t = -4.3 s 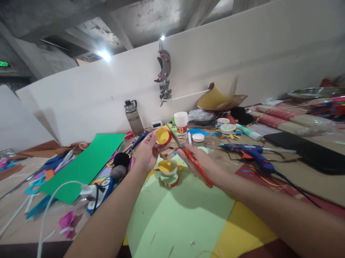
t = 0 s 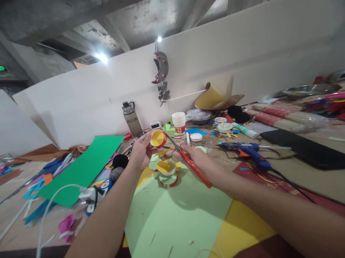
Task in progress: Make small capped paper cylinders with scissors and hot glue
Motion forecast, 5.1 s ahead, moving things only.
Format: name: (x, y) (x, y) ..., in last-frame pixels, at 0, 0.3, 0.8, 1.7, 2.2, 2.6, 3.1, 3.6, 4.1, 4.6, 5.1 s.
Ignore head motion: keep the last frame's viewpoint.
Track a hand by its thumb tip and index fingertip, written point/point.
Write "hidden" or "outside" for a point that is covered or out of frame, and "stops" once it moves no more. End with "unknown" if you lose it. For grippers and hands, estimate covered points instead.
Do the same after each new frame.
red-handled scissors: (186, 157) (185, 157) (188, 149) (188, 144) (188, 145) (186, 147) (183, 157) stops
red paper ring with yellow paper cap: (158, 138) (156, 139) (156, 139) (165, 147) (170, 152) (163, 145) (157, 143) stops
left hand: (152, 133)/(156, 131) (150, 133)/(154, 130) (149, 135)/(155, 135) (170, 144)/(165, 143) (174, 150)/(168, 148) (167, 143)/(164, 142) (162, 142)/(160, 140) stops
right hand: (174, 154)/(176, 157) (172, 154)/(176, 158) (176, 146)/(179, 152) (172, 150)/(177, 145) (173, 150)/(179, 147) (173, 147)/(175, 143) (173, 156)/(172, 155) (172, 155)/(173, 155) (173, 155)/(172, 155) (173, 159)/(178, 160) (173, 159)/(180, 160)

